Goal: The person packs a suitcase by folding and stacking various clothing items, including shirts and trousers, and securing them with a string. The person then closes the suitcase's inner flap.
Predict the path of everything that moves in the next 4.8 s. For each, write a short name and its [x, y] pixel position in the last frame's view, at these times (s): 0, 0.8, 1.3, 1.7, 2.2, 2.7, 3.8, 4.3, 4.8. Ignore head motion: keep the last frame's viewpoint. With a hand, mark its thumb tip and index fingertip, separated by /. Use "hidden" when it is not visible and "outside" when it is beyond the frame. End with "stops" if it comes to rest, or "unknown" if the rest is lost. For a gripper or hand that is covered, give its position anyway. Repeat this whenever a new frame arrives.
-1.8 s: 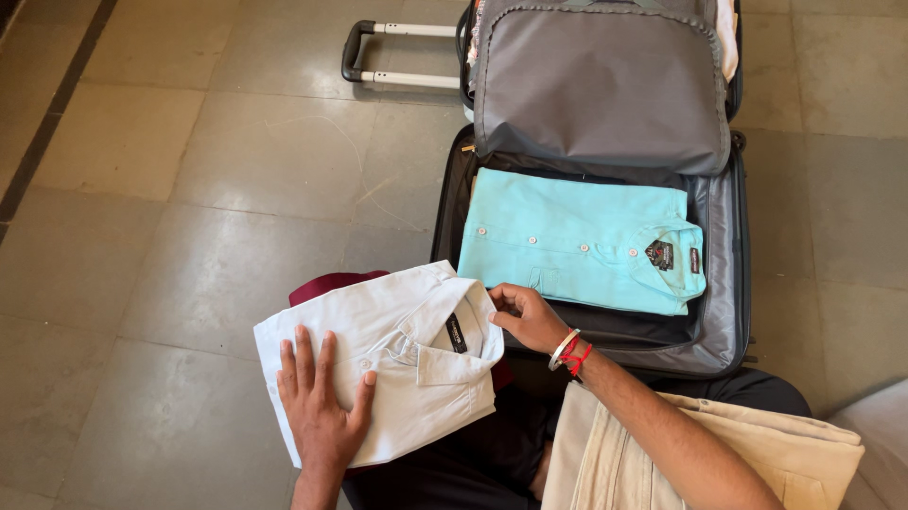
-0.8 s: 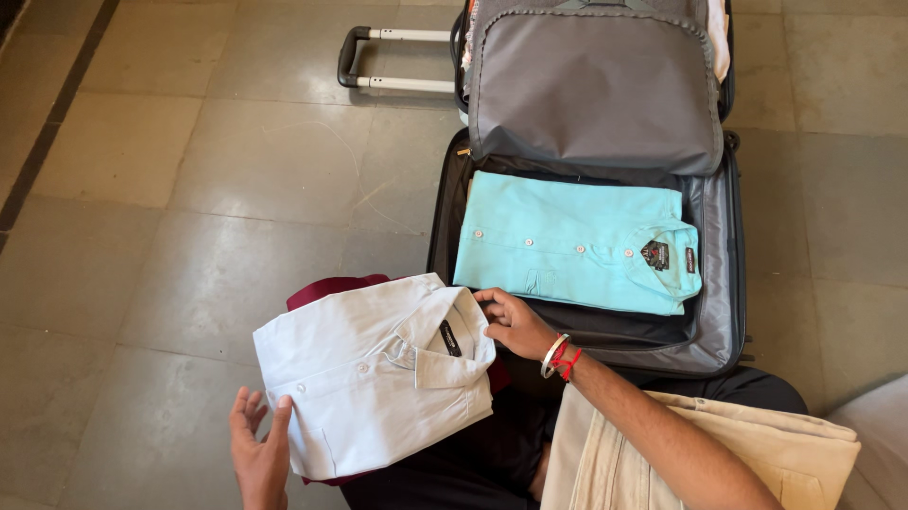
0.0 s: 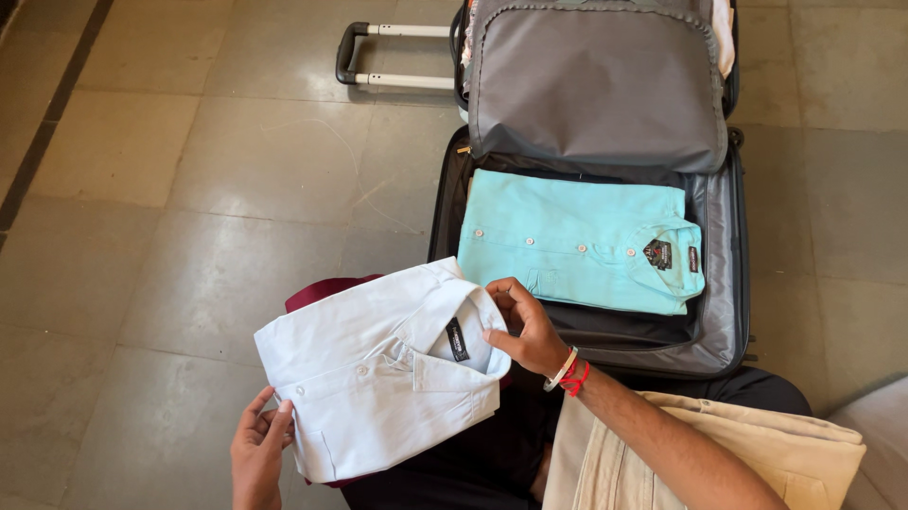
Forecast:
white folded shirt: [386, 368] [365, 375] [359, 384] [549, 300] [623, 285] [604, 271] [582, 245] stops
left hand: [287, 404]/[273, 391] [259, 415]/[266, 402] [300, 370]/[300, 319] [693, 344]/[694, 277] [586, 248]/[590, 219] [511, 250]/[510, 236] [490, 242]/[475, 238] [510, 238]/[498, 204] [552, 240]/[526, 200]
right hand: [486, 334]/[484, 297] [480, 328]/[475, 304] [493, 307]/[489, 295] [550, 291]/[524, 293] [679, 274]/[643, 262] [689, 246]/[653, 237] [688, 248]/[695, 222] [656, 230]/[676, 206] [592, 235]/[625, 207]

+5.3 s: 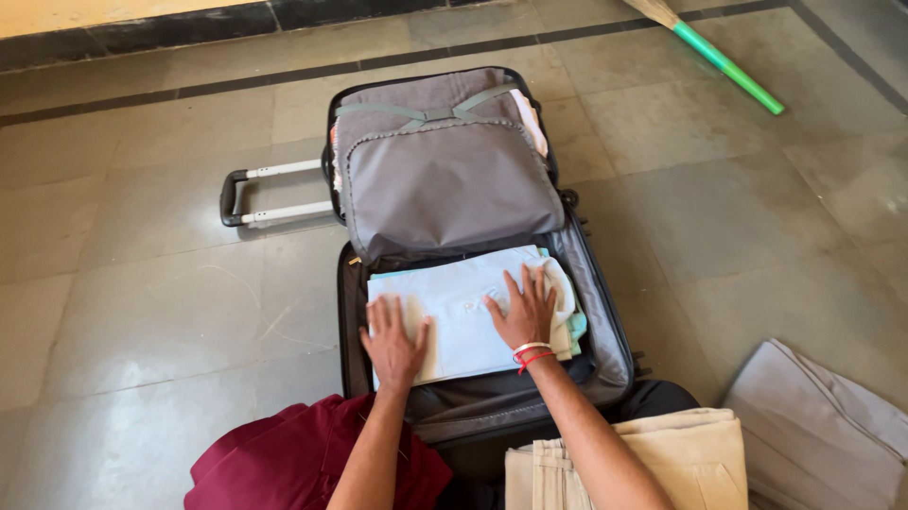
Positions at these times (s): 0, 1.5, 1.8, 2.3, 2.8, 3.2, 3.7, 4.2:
beige trousers: [631, 465] [638, 499] [632, 474] [487, 311] [474, 315] [473, 318] [479, 311] [488, 313]
left hand: [428, 319]/[394, 295] outside/[551, 483] outside/[527, 452] [408, 325]/[389, 314] [418, 338]/[384, 318] [418, 338]/[385, 331] [423, 345]/[383, 316] [437, 332]/[430, 311]
right hand: [485, 300]/[507, 273] outside/[730, 487] outside/[741, 477] [549, 278]/[549, 270] [547, 300]/[554, 277] [541, 314]/[556, 283] [446, 385]/[453, 339] [440, 359]/[447, 323]

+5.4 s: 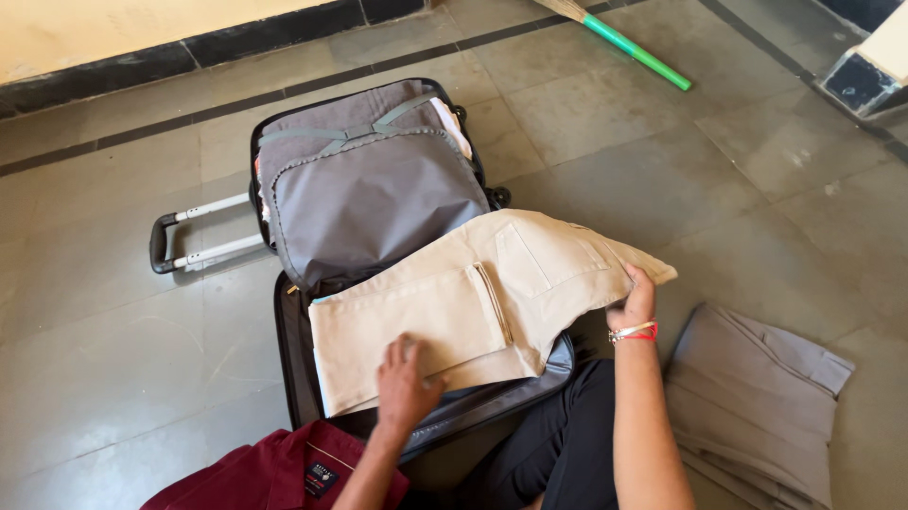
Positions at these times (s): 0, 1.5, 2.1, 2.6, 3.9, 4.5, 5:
beige trousers: [475, 305] [367, 339] [311, 351] [250, 362] stops
maroon folded shirt: [277, 479] [277, 479] [277, 479] [277, 479] outside outside outside
left hand: [446, 379]/[424, 341] [117, 400]/[112, 395] [144, 459]/[147, 461] outside outside outside outside/[63, 447]
right hand: [631, 264]/[623, 256] [597, 273]/[590, 269] [561, 300]/[590, 283] [357, 429]/[354, 407] [301, 393]/[294, 381] [308, 403]/[299, 418] [367, 384]/[370, 386]

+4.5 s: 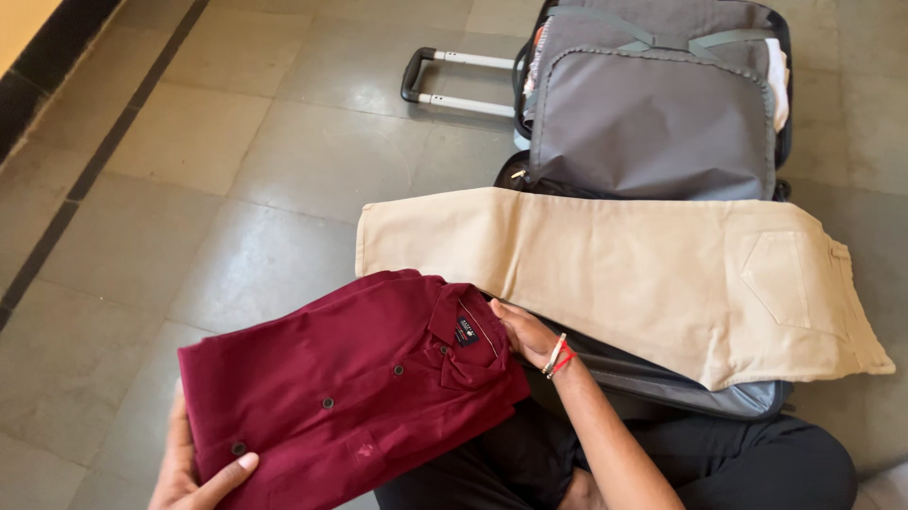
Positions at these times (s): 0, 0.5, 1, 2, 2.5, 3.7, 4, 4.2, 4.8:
maroon folded shirt: [355, 390] [427, 356] [603, 275] [664, 305] [643, 296] [637, 294] [634, 284] stops
left hand: [249, 456]/[205, 383] [386, 355]/[390, 250] [731, 368]/[773, 173] [552, 287]/[559, 245] [529, 280]/[529, 238] [545, 279]/[533, 244] [613, 306]/[613, 270] [742, 382]/[762, 323] [693, 256]/[687, 267]
right hand: [492, 302]/[472, 308] [553, 319]/[549, 321] [572, 356]/[495, 342] [793, 295]/[744, 271] [804, 294]/[760, 274] [784, 312]/[816, 281] [795, 316]/[830, 292] [798, 323]/[832, 301] [809, 326]/[815, 313]

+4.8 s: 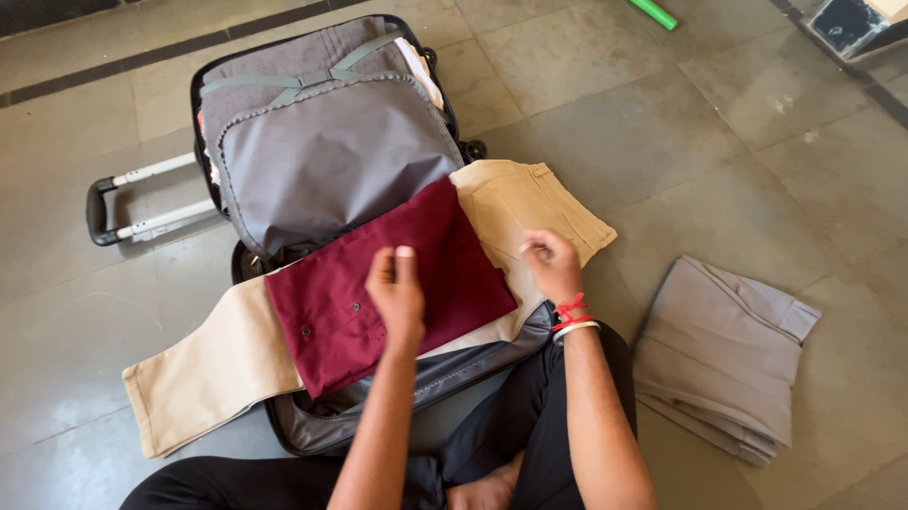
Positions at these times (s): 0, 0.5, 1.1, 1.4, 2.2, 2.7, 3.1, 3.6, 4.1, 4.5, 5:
beige trousers: [230, 357] [230, 357] [230, 357] [230, 357] [230, 357] [230, 357] [230, 357] [238, 345] [236, 339] [388, 291] [359, 294]
maroon folded shirt: [390, 290] [402, 282] [393, 287] [403, 288] [405, 285] [402, 281] [415, 281] stops
left hand: [405, 248]/[408, 258] [363, 237]/[367, 232] [403, 243]/[404, 236] [394, 242]/[396, 232] [513, 314]/[506, 276] [477, 322]/[464, 283] [267, 353]/[227, 358] [209, 375]/[214, 414] [210, 352]/[198, 347] [417, 355]/[411, 321] [423, 355]/[361, 309]
right hand: [524, 245]/[523, 233] [474, 268]/[479, 260] [443, 294]/[442, 275] [421, 364]/[422, 316] [540, 253]/[530, 248] [512, 265]/[530, 238] [500, 266]/[512, 242] [390, 372]/[375, 327] [395, 368]/[385, 326] [519, 264]/[471, 256] [428, 293]/[417, 263]

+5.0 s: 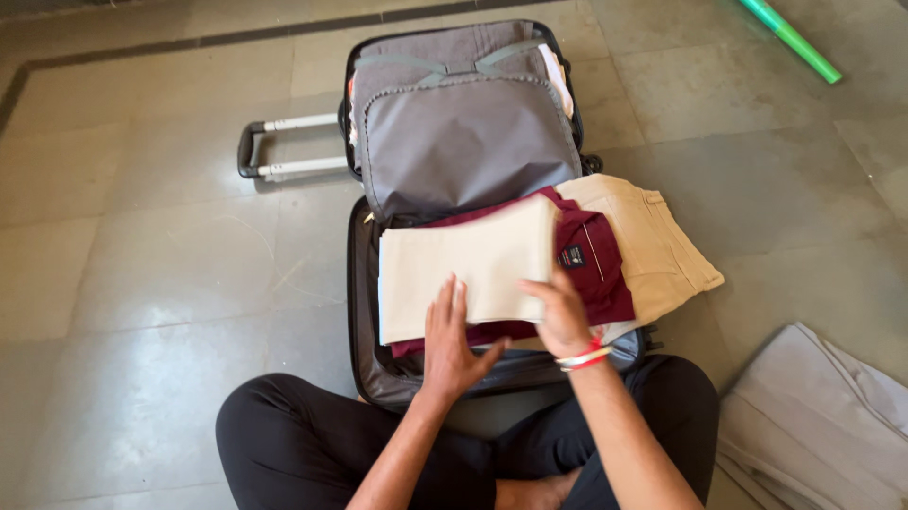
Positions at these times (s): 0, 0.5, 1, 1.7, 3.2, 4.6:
beige trousers: [468, 266] [299, 275] [247, 273] [262, 254] [270, 251] [385, 243]
maroon folded shirt: [575, 262] [575, 262] [575, 262] [431, 255] [467, 262] [469, 239]
left hand: [503, 341]/[458, 283] [251, 286]/[256, 279] [242, 283]/[266, 305] [242, 275]/[265, 295] [224, 283]/[242, 274] [459, 286]/[454, 242]
right hand: [522, 284]/[515, 254] [510, 302]/[507, 291] [379, 279]/[374, 246] [527, 219]/[551, 177] [548, 216]/[566, 189] [541, 202]/[494, 198]

